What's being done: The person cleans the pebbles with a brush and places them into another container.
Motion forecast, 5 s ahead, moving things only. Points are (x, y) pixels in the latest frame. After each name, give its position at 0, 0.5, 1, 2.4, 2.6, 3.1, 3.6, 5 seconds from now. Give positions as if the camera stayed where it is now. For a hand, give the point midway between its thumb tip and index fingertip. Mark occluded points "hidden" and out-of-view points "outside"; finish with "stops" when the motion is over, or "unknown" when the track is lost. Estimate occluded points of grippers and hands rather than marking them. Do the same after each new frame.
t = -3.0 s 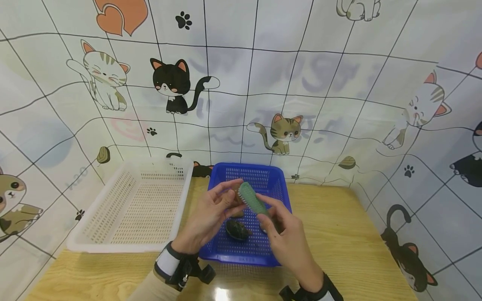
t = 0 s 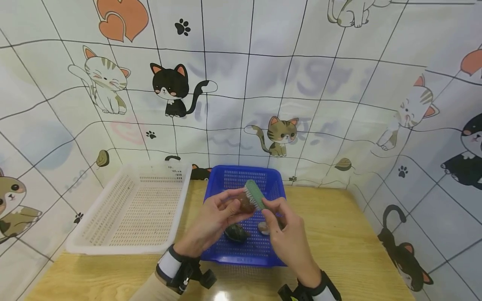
round brown pebble: (246, 204) (241, 199) (241, 198) (246, 201) (241, 197) (244, 200) (237, 196) (248, 204)

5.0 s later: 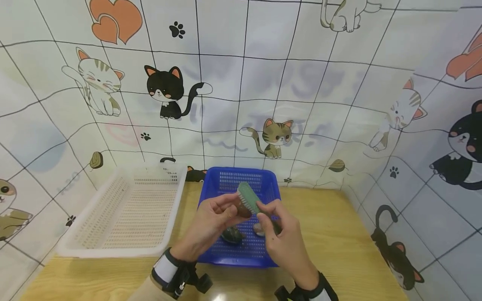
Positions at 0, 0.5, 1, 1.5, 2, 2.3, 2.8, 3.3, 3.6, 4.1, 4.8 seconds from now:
green scrub brush: (252, 201) (246, 206) (255, 200) (258, 199) (251, 202) (263, 196) (268, 193) stops
round brown pebble: (242, 207) (231, 203) (242, 205) (237, 199) (239, 205) (244, 208) (238, 203) (222, 197) (195, 189) (160, 180) (156, 194)
left hand: (244, 199) (238, 192) (241, 196) (237, 189) (243, 196) (245, 197) (240, 192) (225, 187) (200, 179) (169, 172) (164, 195)
right hand: (262, 215) (256, 219) (264, 214) (269, 212) (263, 216) (273, 209) (277, 205) (280, 204) stops

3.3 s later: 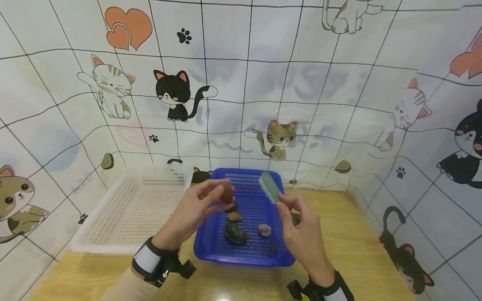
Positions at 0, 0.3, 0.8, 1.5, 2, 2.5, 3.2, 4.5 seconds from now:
round brown pebble: (226, 194) (200, 186) (167, 179) (163, 194) (162, 202) stops
left hand: (229, 186) (205, 178) (175, 172) (171, 195) (168, 197) (186, 181) (247, 217) (239, 238)

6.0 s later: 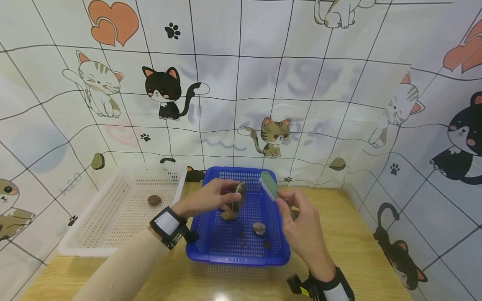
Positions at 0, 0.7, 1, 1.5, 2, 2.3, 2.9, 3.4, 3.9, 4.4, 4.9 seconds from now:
green scrub brush: (273, 191) (261, 195) (253, 198) (246, 202) (248, 200) (246, 201) (246, 200) (243, 202) (250, 198) (242, 203) (252, 198)
large dark olive pebble: (239, 196) (235, 193) (235, 196) (234, 202) (233, 201) (228, 196) (234, 204) (230, 199) (234, 202) (231, 205) (229, 197)
left hand: (245, 192) (238, 186) (238, 190) (241, 196) (239, 195) (235, 192) (240, 196) (237, 193) (241, 196) (239, 196) (236, 191)
right hand: (282, 198) (269, 205) (262, 210) (255, 213) (257, 212) (255, 213) (256, 212) (253, 214) (259, 212) (252, 215) (259, 211)

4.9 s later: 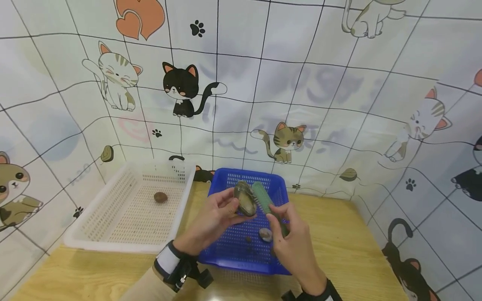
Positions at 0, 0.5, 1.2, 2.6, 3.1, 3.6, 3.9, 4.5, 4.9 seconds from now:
green scrub brush: (266, 202) (259, 205) (257, 207) (265, 201) (262, 204) (267, 200) (269, 200) (264, 202) (258, 206)
large dark olive pebble: (246, 200) (252, 212) (246, 201) (254, 208) (245, 200) (252, 207) (249, 204) (255, 212) (246, 203)
left hand: (249, 194) (256, 202) (252, 196) (256, 201) (249, 195) (256, 202) (252, 199) (257, 204) (253, 198)

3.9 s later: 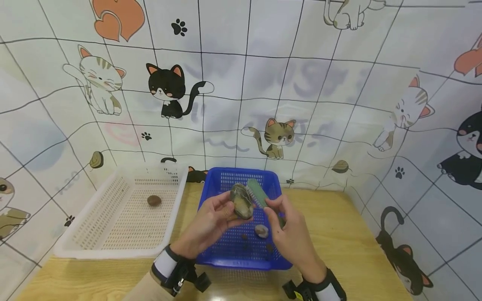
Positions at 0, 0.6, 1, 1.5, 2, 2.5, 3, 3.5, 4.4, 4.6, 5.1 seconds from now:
green scrub brush: (261, 197) (255, 199) (249, 204) (258, 199) (255, 199) (247, 204) (254, 200) (249, 203) (252, 205) (259, 200) (250, 207)
large dark olive pebble: (242, 202) (247, 210) (238, 201) (242, 204) (244, 208) (233, 197) (243, 206) (234, 195) (238, 200) (248, 211) (235, 195)
right hand: (271, 211) (265, 211) (261, 215) (267, 212) (265, 214) (256, 218) (264, 214) (258, 215) (260, 208) (266, 204) (258, 211)

